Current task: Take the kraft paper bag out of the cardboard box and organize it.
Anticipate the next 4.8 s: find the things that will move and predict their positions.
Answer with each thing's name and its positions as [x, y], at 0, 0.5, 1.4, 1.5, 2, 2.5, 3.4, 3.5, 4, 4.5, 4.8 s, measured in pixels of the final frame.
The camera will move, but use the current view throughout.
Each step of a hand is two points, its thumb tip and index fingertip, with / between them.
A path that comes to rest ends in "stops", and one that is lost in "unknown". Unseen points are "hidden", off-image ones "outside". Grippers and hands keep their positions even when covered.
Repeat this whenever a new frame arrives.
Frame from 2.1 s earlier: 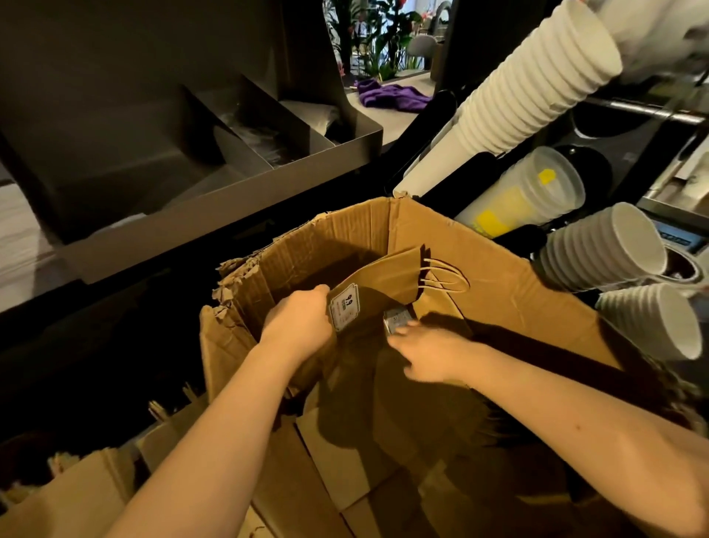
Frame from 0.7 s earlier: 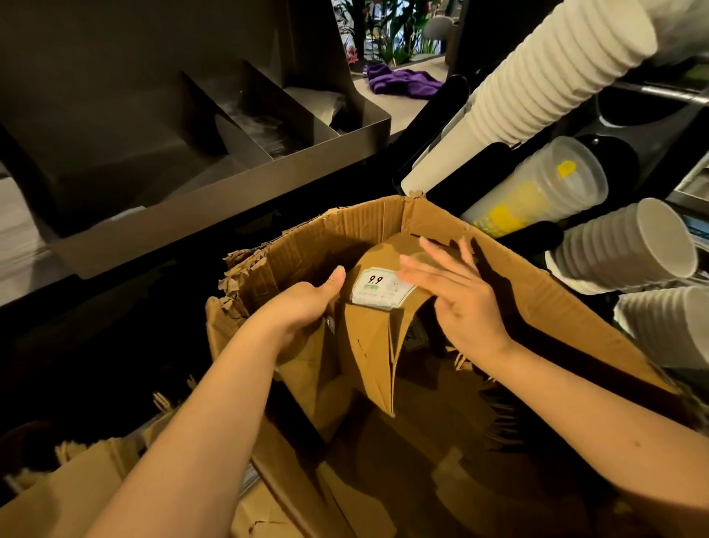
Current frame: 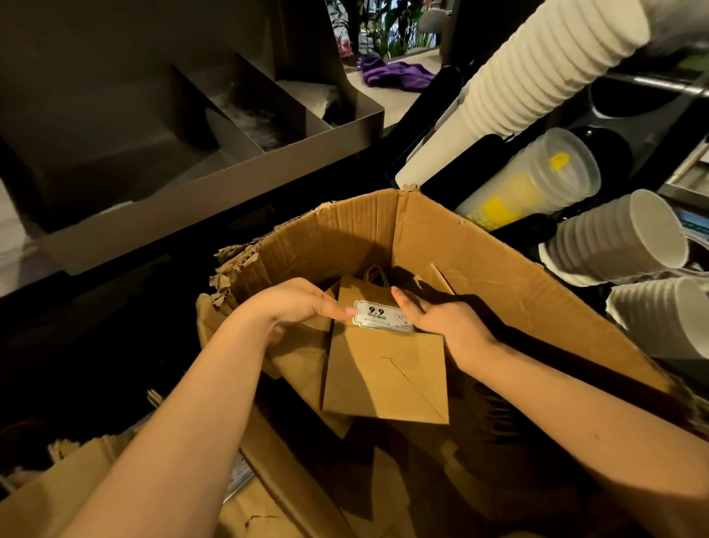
stack of kraft paper bags: [305, 357] [323, 351] [327, 355] [328, 356] [331, 346] [336, 338] [311, 362] [336, 361] [349, 340] [351, 340] [343, 347]
kraft paper bag with label: [385, 346] [406, 341] [414, 351] [414, 351] hidden hidden hidden hidden hidden hidden hidden
kraft paper bag with label: hidden hidden hidden hidden [432, 393] [387, 398] [373, 347] [369, 347] [357, 337] [356, 337] [344, 345]
left hand: [362, 314]/[349, 314] [322, 324]/[346, 278] [319, 334]/[334, 315] [320, 333]/[331, 313] [325, 329]/[329, 316] [336, 325]/[364, 305] [360, 294]/[349, 318] [364, 329]/[349, 329] [342, 334]/[352, 311] [341, 334]/[351, 309] [329, 338]/[343, 277]
right hand: [414, 329]/[395, 276] [408, 313]/[407, 311] [423, 375]/[413, 356] [420, 411]/[400, 361] [426, 370]/[409, 368] [406, 342]/[399, 340] [439, 320]/[412, 314] [432, 324]/[405, 319] [344, 377]/[374, 352] [358, 344]/[383, 352] [428, 361]/[420, 346]

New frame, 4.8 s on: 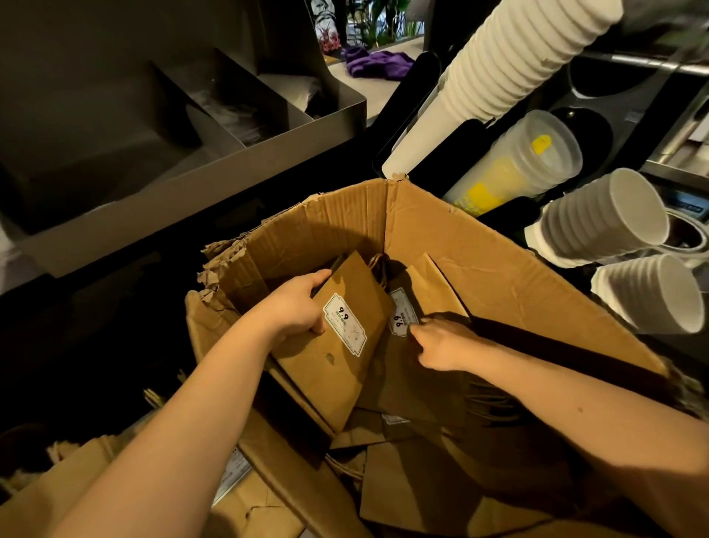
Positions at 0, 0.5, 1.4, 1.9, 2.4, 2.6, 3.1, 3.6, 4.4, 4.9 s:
stack of kraft paper bags: [335, 338] [326, 335] [321, 331] [322, 353] [306, 337] [337, 343] [336, 335] [319, 333] [322, 332] [331, 357]
kraft paper bag with label: [415, 383] [399, 388] [393, 322] [396, 335] [375, 342] [368, 332] [337, 334] [320, 333] hidden hidden
kraft paper bag with label: hidden hidden hidden hidden hidden hidden [417, 320] [404, 322] [395, 349] [364, 335]
left hand: [320, 329]/[332, 269] [306, 321]/[340, 292] [307, 309]/[340, 311] [320, 307]/[346, 298] [344, 277]/[348, 300] [364, 314]/[352, 316] [329, 321]/[334, 258] [306, 310]/[321, 291] [305, 311]/[343, 312] [344, 327]/[350, 318]
right hand: [421, 348]/[413, 334] [434, 358]/[421, 339] [411, 302]/[383, 297] [400, 290]/[403, 281] [401, 309]/[391, 307] [409, 310]/[407, 305] [406, 344]/[405, 335] [423, 365]/[419, 340] [407, 302]/[387, 312] [383, 282]/[373, 264]

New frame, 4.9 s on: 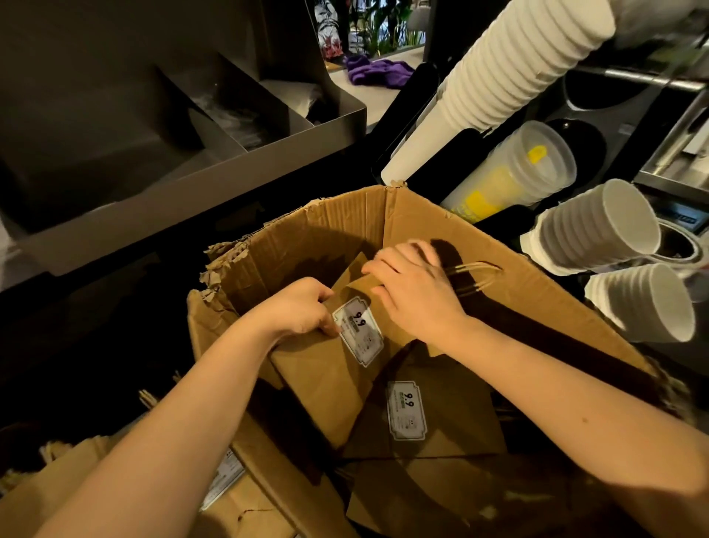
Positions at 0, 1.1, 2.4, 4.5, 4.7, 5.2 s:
stack of kraft paper bags: [327, 361] [321, 345] [307, 347] [309, 356] [306, 356] [326, 350]
kraft paper bag with label: [360, 338] [323, 345] hidden hidden hidden hidden
kraft paper bag with label: hidden [395, 348] [425, 368] [371, 389] [363, 387] [332, 350]
kraft paper bag with label: [421, 413] [421, 413] [421, 413] [421, 413] [440, 402] [442, 385]
left hand: [340, 331]/[346, 322] [301, 324]/[325, 316] [295, 316]/[304, 323] [314, 337]/[318, 318] [342, 336]/[328, 333] [319, 330]/[323, 299]
right hand: [379, 286]/[370, 269] [416, 307]/[423, 310] [436, 341]/[408, 337] [429, 362]/[422, 356] [426, 355]/[423, 360] [426, 333]/[402, 336]

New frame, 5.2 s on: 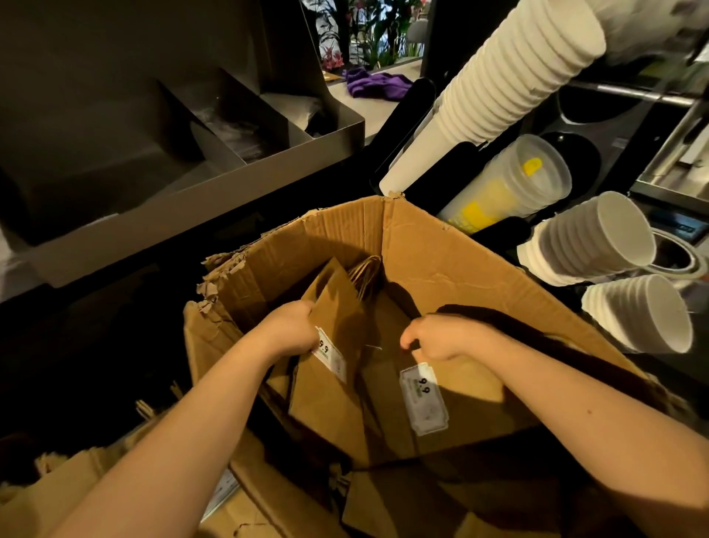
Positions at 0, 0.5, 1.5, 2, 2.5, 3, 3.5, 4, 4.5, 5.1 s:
stack of kraft paper bags: [325, 361] [317, 362] [146, 278] outside outside [206, 480] [164, 511] [207, 458] stops
kraft paper bag with label: [438, 399] [406, 363] hidden hidden hidden hidden hidden hidden hidden hidden
left hand: [318, 340]/[322, 309] [324, 326]/[338, 325] [120, 341]/outside outside outside [197, 517]/[151, 491] [156, 491]/[118, 458] [246, 323]/[239, 277] [348, 281]/[363, 259] [310, 283]/[315, 272]
right hand: [425, 343]/[401, 346] [397, 324]/[362, 330] [191, 319]/[217, 258] outside outside/[72, 456] [231, 480]/[234, 442] [172, 495]/[191, 416] [282, 317]/[295, 213] [401, 358]/[401, 335] [371, 393]/[384, 365]

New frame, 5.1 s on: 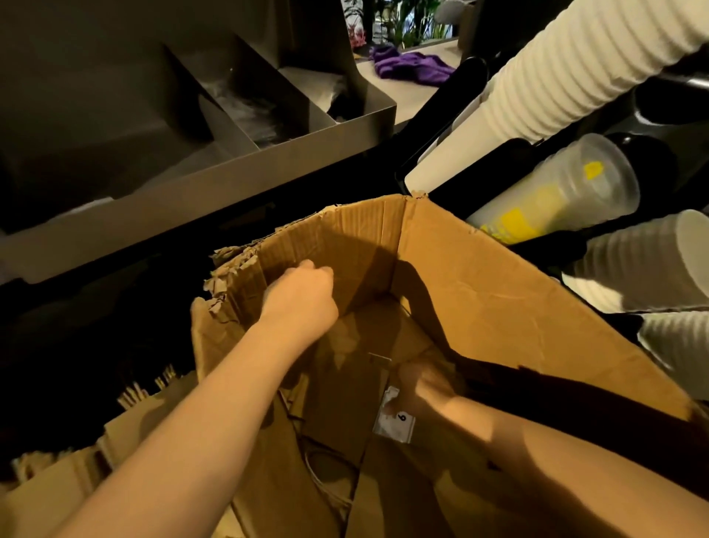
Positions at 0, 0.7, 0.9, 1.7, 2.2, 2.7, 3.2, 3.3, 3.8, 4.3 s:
bundle of kraft paper bags: [404, 413] [385, 352] [376, 341] [345, 247] [343, 278] [348, 255] [364, 279] [373, 289] [362, 281] [349, 280]
kraft paper bag with label: hidden hidden [396, 393] [396, 393] [396, 393] [393, 368] [387, 337] [391, 338] [361, 304] [345, 295]
kraft paper bag with label: hidden hidden hidden hidden hidden hidden hidden [444, 488] [444, 488] [429, 494]
left hand: [322, 287]/[329, 274] [369, 330]/[368, 301] [352, 335]/[352, 335] [333, 323]/[346, 286] [318, 301]/[321, 276] [313, 270]/[328, 247] [351, 295]/[387, 225] [351, 293]/[398, 248] [333, 282]/[346, 240] [318, 280]/[328, 235]
right hand: [380, 407]/[395, 375] [399, 346]/[381, 349] [393, 326]/[363, 314] [401, 276]/[421, 277] [417, 363]/[414, 331] [439, 342]/[418, 323] [434, 285]/[414, 257] [437, 284]/[420, 253] [373, 323]/[357, 296] [413, 496]/[354, 436]

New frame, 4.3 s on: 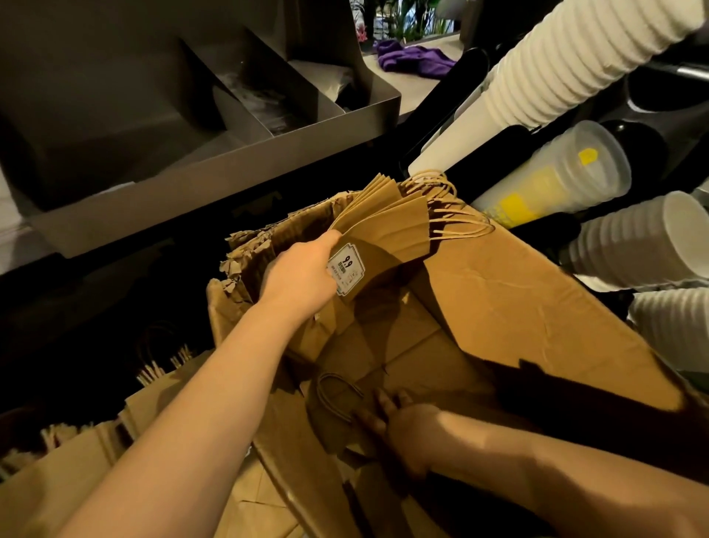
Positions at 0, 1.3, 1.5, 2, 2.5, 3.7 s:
bundle of kraft paper bags: [357, 261] [353, 244] [354, 262] outside outside outside
kraft paper bag with label: [432, 460] [391, 284] [365, 292] outside [190, 489] [190, 485]
left hand: [327, 262]/[336, 220] [350, 216]/[370, 199] [310, 236]/[346, 206] outside outside [106, 520]/[35, 481]
right hand: [416, 465]/[361, 412] [414, 219]/[411, 206] [403, 197]/[409, 169] outside [221, 418]/[210, 382] [164, 470]/[190, 402]

